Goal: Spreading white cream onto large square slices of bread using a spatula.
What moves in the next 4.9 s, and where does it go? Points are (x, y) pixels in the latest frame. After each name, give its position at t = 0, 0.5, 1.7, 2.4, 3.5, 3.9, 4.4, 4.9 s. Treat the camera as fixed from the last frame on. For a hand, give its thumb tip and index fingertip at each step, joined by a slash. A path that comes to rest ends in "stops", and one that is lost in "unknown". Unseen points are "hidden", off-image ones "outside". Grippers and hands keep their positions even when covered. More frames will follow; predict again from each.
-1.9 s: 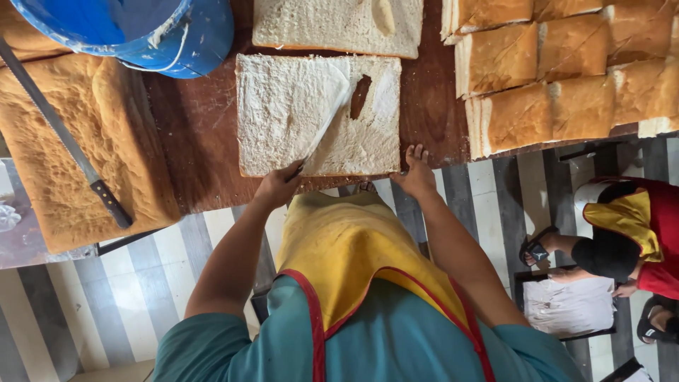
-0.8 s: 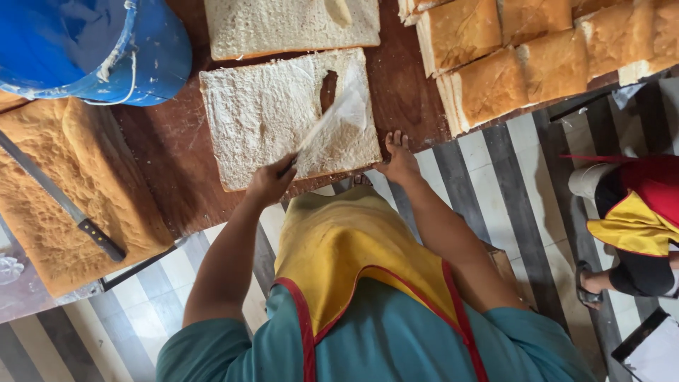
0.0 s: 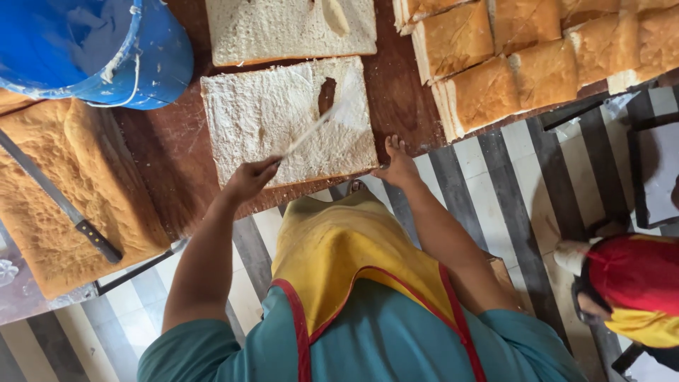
black-handled spatula: (302, 138) (335, 123) (298, 121) (348, 109) (320, 154) (301, 190) (229, 152) (232, 196)
left hand: (280, 171)/(284, 163) (317, 165)/(317, 157) (294, 166)/(289, 156) (346, 153)/(345, 152) (295, 201)/(297, 188) (271, 239)/(270, 220) (222, 205)/(216, 190) (211, 249)/(207, 235)

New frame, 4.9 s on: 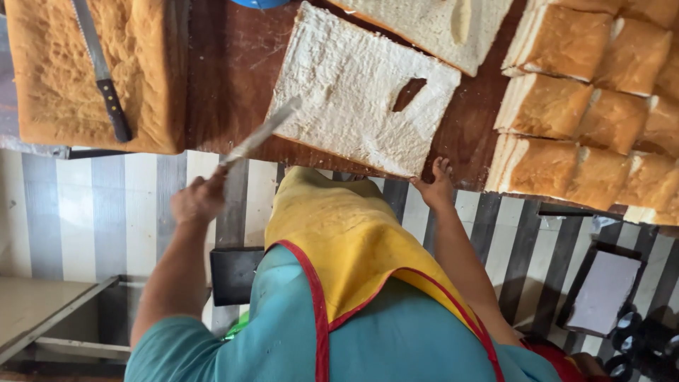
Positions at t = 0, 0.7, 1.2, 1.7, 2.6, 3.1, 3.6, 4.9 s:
black-handled spatula: (253, 141) outside outside stops
left hand: (223, 181)/(226, 167) outside (315, 54)/(327, 41) (361, 20)/outside (347, 33)/(348, 28) (367, 27)/(347, 16) (400, 79)/(385, 66) (424, 55)/(403, 24)
right hand: (410, 180)/(440, 156) (404, 190)/(430, 168) (455, 140)/(465, 134) (480, 54)/(506, 54) (477, 63)/(510, 59) (476, 68)/(510, 64) (474, 68)/(507, 62) (470, 74)/(505, 67)

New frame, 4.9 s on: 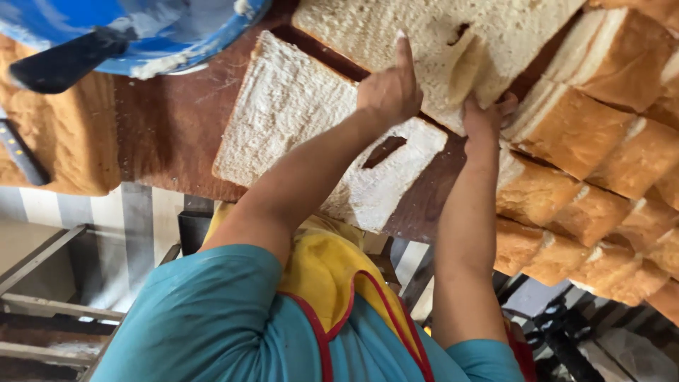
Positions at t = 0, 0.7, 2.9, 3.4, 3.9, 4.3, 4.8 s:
plain bread slice with golden crust: (435, 45) (437, 21) (494, 6) (338, 220) (307, 231) (315, 215) (324, 190)
left hand: (413, 87)/(398, 32) (382, 43)/outside outside (257, 168)/(258, 142) (251, 178)/(235, 149) (250, 175)/(237, 148) (238, 171)/(227, 145)
right hand: (468, 94)/(511, 92) (475, 83)/(520, 85) (563, 63)/(597, 33) (438, 238)/(438, 208) (398, 218)/(410, 205) (400, 213)/(409, 204) (387, 206)/(396, 201)

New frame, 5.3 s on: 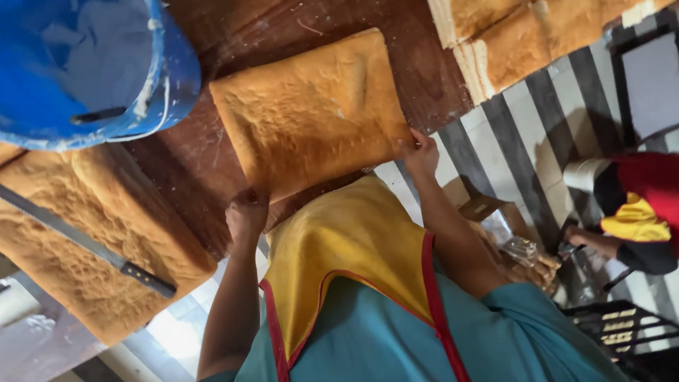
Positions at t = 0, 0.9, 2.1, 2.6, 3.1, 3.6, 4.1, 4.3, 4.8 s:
cream-covered bread slice: hidden hidden hidden (333, 123) (309, 107) (304, 111) (297, 111) (298, 111) (309, 106)
plain bread slice with golden crust: (313, 115) (319, 119) (325, 137) (341, 127) hidden hidden hidden hidden hidden
left hand: (264, 190)/(254, 192) (265, 180)/(247, 175) (251, 127)/(241, 108) (228, 172)/(208, 157) (297, 183)/(300, 164) (303, 180)/(309, 169) (306, 182)/(313, 170) (307, 186)/(316, 176) (256, 188)/(267, 171)
right hand: (401, 141)/(412, 129) (400, 139)/(411, 136) (391, 97)/(419, 71) (442, 128)/(459, 107) (391, 144)/(401, 138) (396, 145)/(396, 149) (389, 147)/(396, 139) (365, 138)/(361, 117) (369, 147)/(360, 125)

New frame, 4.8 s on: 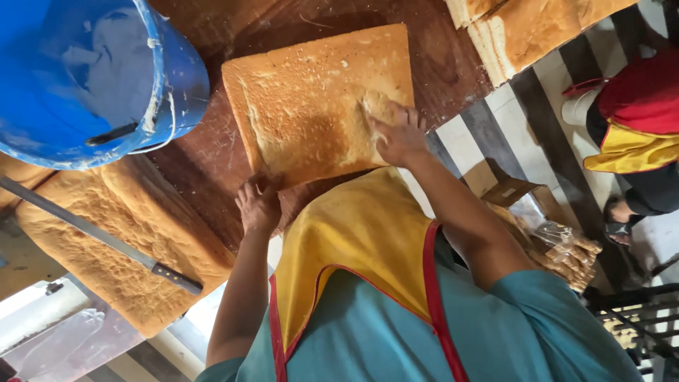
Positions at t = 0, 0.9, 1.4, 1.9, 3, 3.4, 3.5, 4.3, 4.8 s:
cream-covered bread slice: (321, 104) (326, 108) (322, 106) (322, 102) (289, 117) (285, 116) (284, 119) (303, 125) (307, 116)
left hand: (275, 194)/(284, 177) (276, 177)/(268, 179) (284, 180)/(269, 165) (319, 177)/(328, 163) (256, 152)/(243, 141) (239, 101)/(233, 97) (239, 106)/(229, 101) (243, 130)/(239, 122) (260, 165)/(258, 158)
right hand: (382, 142)/(370, 121) (414, 135)/(425, 124) (412, 146)/(417, 133) (386, 154)/(379, 152) (419, 104)/(421, 89) (410, 100)/(418, 82) (408, 98)/(417, 81) (415, 104)/(427, 97) (407, 109)/(416, 98)

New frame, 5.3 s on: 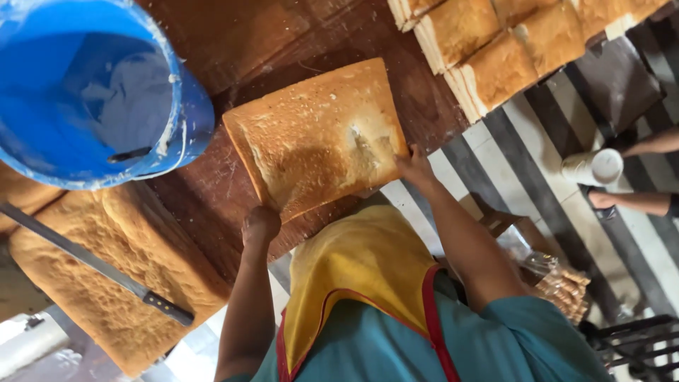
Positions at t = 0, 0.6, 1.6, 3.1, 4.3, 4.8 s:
cream-covered bread slice: (318, 138) (338, 120) outside (284, 93) stops
long serrated bread knife: (95, 262) (95, 262) (95, 262) (173, 274) (144, 325) (135, 348)
large golden bread slab: (119, 271) (119, 271) (119, 271) (165, 254) (179, 275) (224, 268)
left hand: (271, 210)/(267, 213) (283, 197)/(271, 186) (313, 94)/(310, 89) (276, 294)/(271, 295) (241, 326)/(235, 322) (235, 339)/(226, 334)
right hand: (394, 156)/(408, 146) (392, 110)/(403, 79) (419, 26)/(422, 11) (153, 150)/(162, 139) (228, 193)/(215, 186) (260, 205)/(261, 189)

